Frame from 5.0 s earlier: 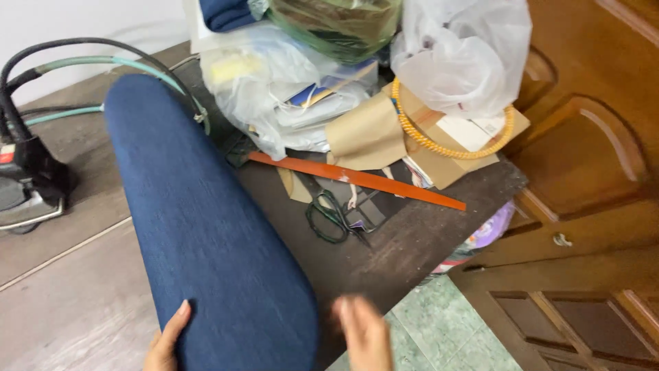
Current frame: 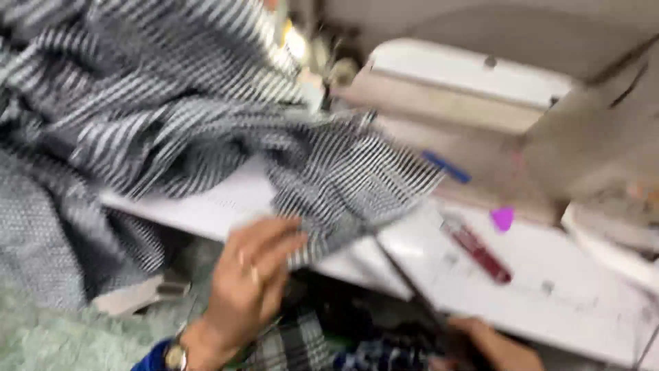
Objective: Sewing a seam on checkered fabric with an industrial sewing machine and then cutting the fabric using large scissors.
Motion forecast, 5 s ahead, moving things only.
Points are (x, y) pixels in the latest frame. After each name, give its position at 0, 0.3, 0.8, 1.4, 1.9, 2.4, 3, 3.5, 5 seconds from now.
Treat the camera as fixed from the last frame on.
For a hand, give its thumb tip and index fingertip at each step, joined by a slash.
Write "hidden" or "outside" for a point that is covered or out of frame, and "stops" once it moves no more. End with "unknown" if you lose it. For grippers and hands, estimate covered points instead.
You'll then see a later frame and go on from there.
black-and-white checkered fabric: (175, 124) (53, 75) outside outside outside outside (14, 90) stops
large green-handled scissors: (432, 314) (408, 304) (359, 289) (351, 292) (326, 279) (330, 277) (333, 301) (328, 290) (321, 289)
left hand: (283, 262)/(301, 240) (195, 100)/(199, 81) (177, 130)/(182, 116) (150, 117)/(180, 134) (166, 155)/(202, 186) (212, 177)/(220, 172) (204, 168)/(230, 171) (201, 167)/(220, 164) (207, 168)/(210, 157)
right hand: (437, 365)/(444, 329) (393, 357)/(401, 350) (338, 333)/(347, 338) (332, 337)/(342, 342) (301, 305)/(309, 316) (311, 313)/(318, 320) (342, 354)/(337, 353) (318, 332)/(328, 338) (312, 329)/(318, 336)

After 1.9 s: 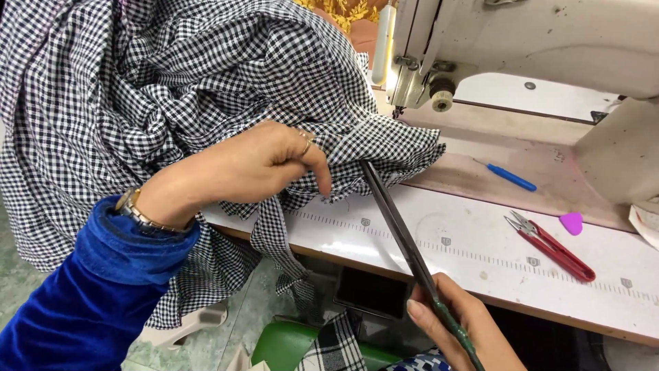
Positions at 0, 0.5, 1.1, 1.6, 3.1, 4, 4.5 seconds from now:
black-and-white checkered fabric: (185, 113) (187, 120) (191, 122) stops
large green-handled scissors: (424, 278) (421, 278) (415, 305) (417, 292) (413, 291) (414, 300) (414, 299)
left hand: (303, 169)/(330, 194) (335, 188)/(341, 183) (325, 180)/(346, 182) (325, 179)/(341, 176) (330, 180)/(332, 171) (322, 177)/(343, 170) (321, 193)/(341, 171)
right hand: (405, 303)/(411, 314) (409, 312)/(414, 320) (433, 355)/(428, 354) (417, 330)/(421, 339) (416, 326)/(414, 336) (432, 346)/(415, 345) (429, 338)/(413, 340)

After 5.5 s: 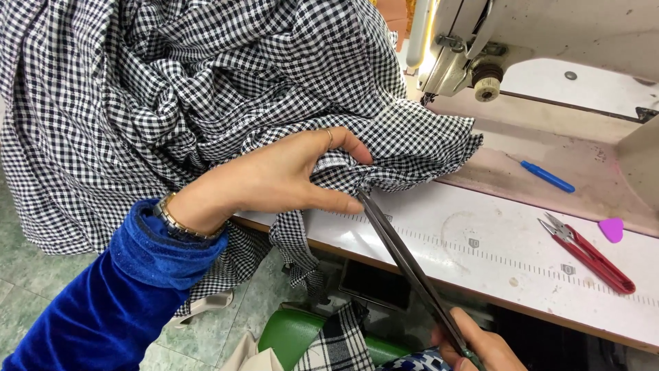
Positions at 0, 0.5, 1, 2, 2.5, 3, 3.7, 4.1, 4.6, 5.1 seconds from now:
black-and-white checkered fabric: (206, 108) (208, 110) (211, 111) (206, 117) (203, 117) (199, 119) (197, 121) (193, 124) stops
large green-handled scissors: (432, 299) (429, 300) (426, 298) (428, 298) (430, 303) (426, 306) (419, 309) (416, 306) (421, 305) (416, 303)
left hand: (358, 210)/(369, 163) (343, 190)/(364, 167) (338, 198)/(364, 168) (330, 208)/(361, 165) (332, 213)/(360, 166) (329, 179)/(346, 153) (292, 164)/(338, 160) (292, 156)/(268, 163) (321, 200)/(296, 135) (302, 197)/(277, 123)
right hand: (450, 347)/(432, 343) (445, 347)/(428, 342) (436, 344)/(423, 338) (427, 339)/(429, 332) (424, 337)/(427, 335) (439, 340)/(414, 327) (434, 342)/(414, 347) (433, 339)/(413, 346) (437, 338)/(416, 341) (415, 295)/(417, 327)

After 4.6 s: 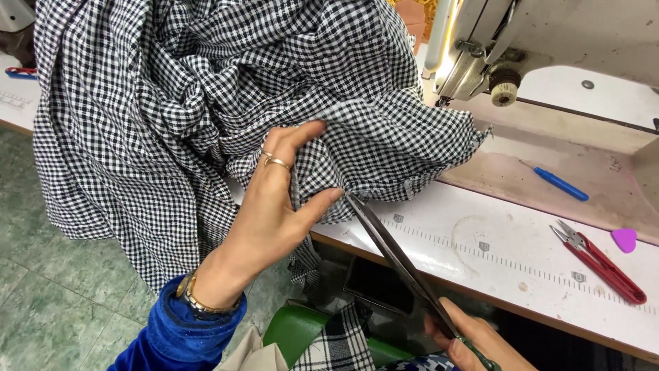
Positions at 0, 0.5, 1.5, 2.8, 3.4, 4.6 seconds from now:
black-and-white checkered fabric: (227, 111) (226, 110) (247, 144) (236, 135) (239, 123) (230, 126)
large green-handled scissors: (430, 299) (425, 298) (419, 275) (467, 246) (468, 246) (473, 256)
left hand: (341, 188)/(320, 125) (324, 183)/(303, 113) (290, 173)/(315, 174) (346, 201)/(288, 124) (307, 176)/(316, 166) (336, 208)/(302, 156)
right hand: (447, 330)/(424, 335) (425, 290)/(426, 321) (440, 306)/(415, 308) (493, 283)/(462, 276) (496, 276)/(470, 230) (502, 289)/(483, 288)

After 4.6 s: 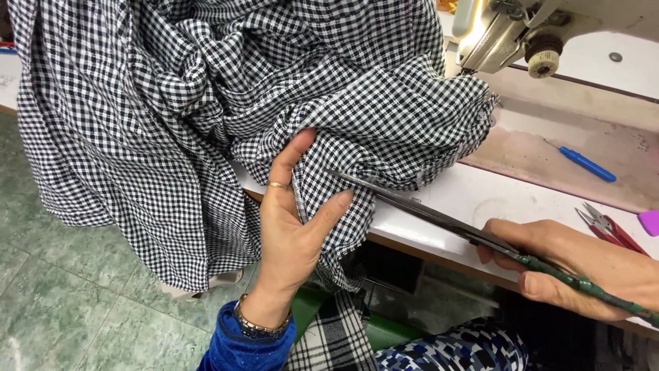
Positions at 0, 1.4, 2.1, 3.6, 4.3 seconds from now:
large green-handled scissors: (489, 242) (503, 242) (506, 245) (516, 256) (483, 241)
left hand: (345, 193)/(307, 136) (354, 187)/(305, 127) (354, 188)/(307, 127) (358, 193)/(307, 132) (364, 201)/(310, 139)
right hand: (522, 278)/(497, 274) (527, 281)/(530, 277) (531, 283)/(534, 282) (553, 290)/(499, 262) (508, 277)/(501, 277)

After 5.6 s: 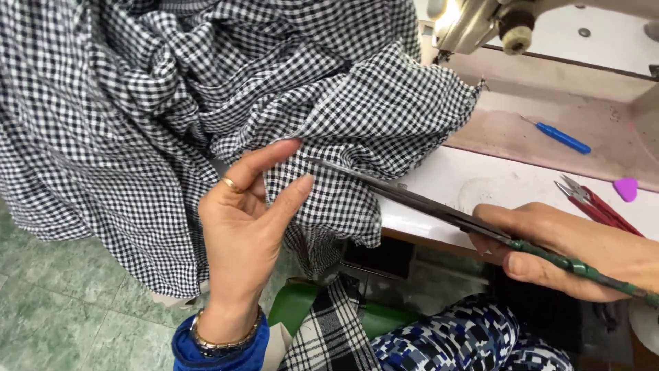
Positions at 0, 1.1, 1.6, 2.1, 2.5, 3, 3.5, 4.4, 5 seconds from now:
black-and-white checkered fabric: (201, 103) (201, 96) (202, 98) (201, 99) (198, 97) (197, 101) (197, 101) (196, 92) (200, 84)
large green-handled scissors: (479, 227) (484, 235) (484, 236) (486, 239) (481, 240) (467, 236) (471, 237) (474, 245) (491, 256)
left hand: (308, 181)/(290, 145) (332, 194)/(303, 134) (334, 190)/(303, 132) (335, 189)/(304, 133) (319, 184)/(308, 137) (339, 200)/(313, 141) (343, 206)/(317, 142) (339, 207)/(330, 149) (340, 215)/(320, 140)
right hand: (496, 258)/(499, 261) (516, 268)/(500, 267) (506, 269)/(504, 272) (494, 268)/(499, 266) (502, 268)/(477, 268) (488, 266)/(482, 271) (484, 267)/(484, 273) (479, 272)/(483, 273) (487, 284)/(486, 269)

